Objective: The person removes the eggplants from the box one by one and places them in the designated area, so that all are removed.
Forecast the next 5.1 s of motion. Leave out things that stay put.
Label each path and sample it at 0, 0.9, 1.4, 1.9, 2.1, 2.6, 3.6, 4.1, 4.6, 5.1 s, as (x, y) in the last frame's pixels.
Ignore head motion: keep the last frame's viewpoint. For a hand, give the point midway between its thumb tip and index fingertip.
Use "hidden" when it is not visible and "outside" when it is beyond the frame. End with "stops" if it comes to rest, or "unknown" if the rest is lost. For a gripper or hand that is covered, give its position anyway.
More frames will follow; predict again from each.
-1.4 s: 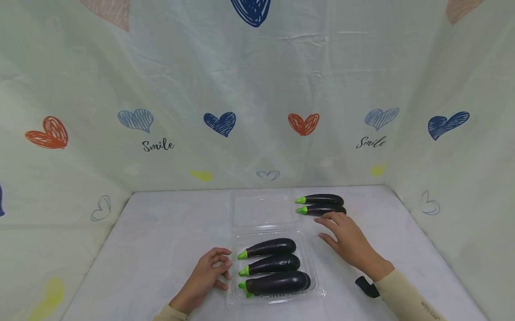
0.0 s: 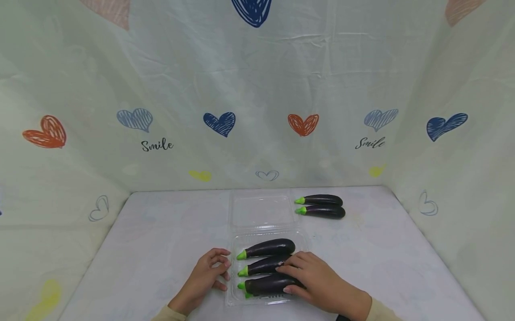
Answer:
purple eggplant with green stem: (274, 284) (275, 283) (283, 265) (300, 244) (305, 238) (318, 229) (330, 226) (327, 230) (326, 228) (326, 226)
right hand: (277, 283) (279, 284) (291, 266) (309, 247) (315, 241) (328, 232) (340, 230) stops

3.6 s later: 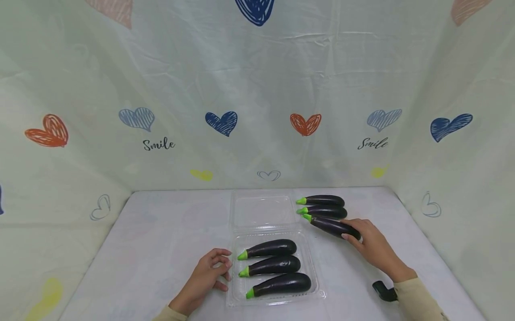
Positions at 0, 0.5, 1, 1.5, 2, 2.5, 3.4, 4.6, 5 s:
right hand: (342, 231) (338, 234) (339, 231) (339, 232) (338, 227) (336, 225) (304, 251) (284, 289) (285, 291)

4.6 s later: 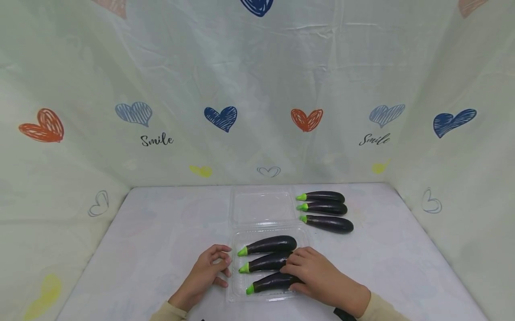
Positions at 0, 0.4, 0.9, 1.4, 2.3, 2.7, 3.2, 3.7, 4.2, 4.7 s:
purple eggplant with green stem: (279, 281) (279, 281) (279, 282) (278, 281) (278, 269) (290, 253) (305, 243) (318, 239) (332, 237) (340, 234)
right hand: (284, 285) (285, 288) (283, 288) (284, 285) (287, 270) (300, 256) (314, 246) (326, 244) (339, 242) (349, 240)

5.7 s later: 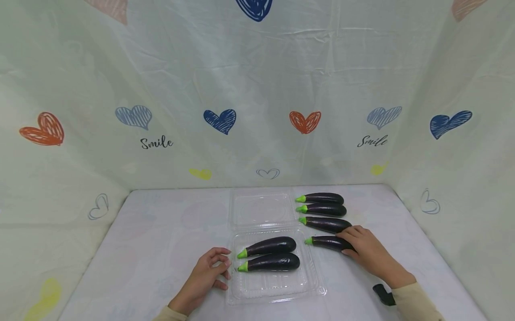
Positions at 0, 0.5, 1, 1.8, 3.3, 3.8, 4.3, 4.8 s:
purple eggplant with green stem: (270, 262) (270, 262) (270, 262) (270, 262) (270, 266) (272, 277) (273, 275) (287, 259)
right hand: (340, 246) (338, 242) (337, 240) (313, 245) (279, 270) (281, 280) (283, 276) (298, 264)

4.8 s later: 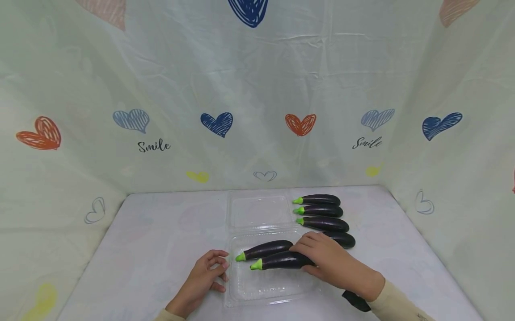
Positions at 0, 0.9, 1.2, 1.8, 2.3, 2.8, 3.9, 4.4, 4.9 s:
purple eggplant with green stem: (284, 260) (316, 250) (324, 249) (332, 250) (337, 249) (342, 249) (331, 252) stops
right hand: (295, 265) (328, 256) (334, 255) (344, 256) (348, 255) (354, 257) (340, 256) (340, 254) (330, 252)

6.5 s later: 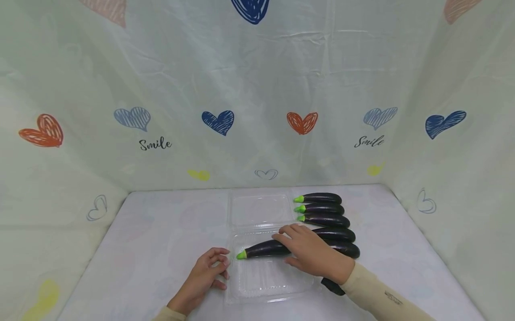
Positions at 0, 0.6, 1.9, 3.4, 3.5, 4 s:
purple eggplant with green stem: (267, 248) (267, 248) (269, 256) (300, 252) (304, 253) (318, 254)
right hand: (277, 252) (271, 256) (275, 261) (310, 258) (313, 258) (327, 259)

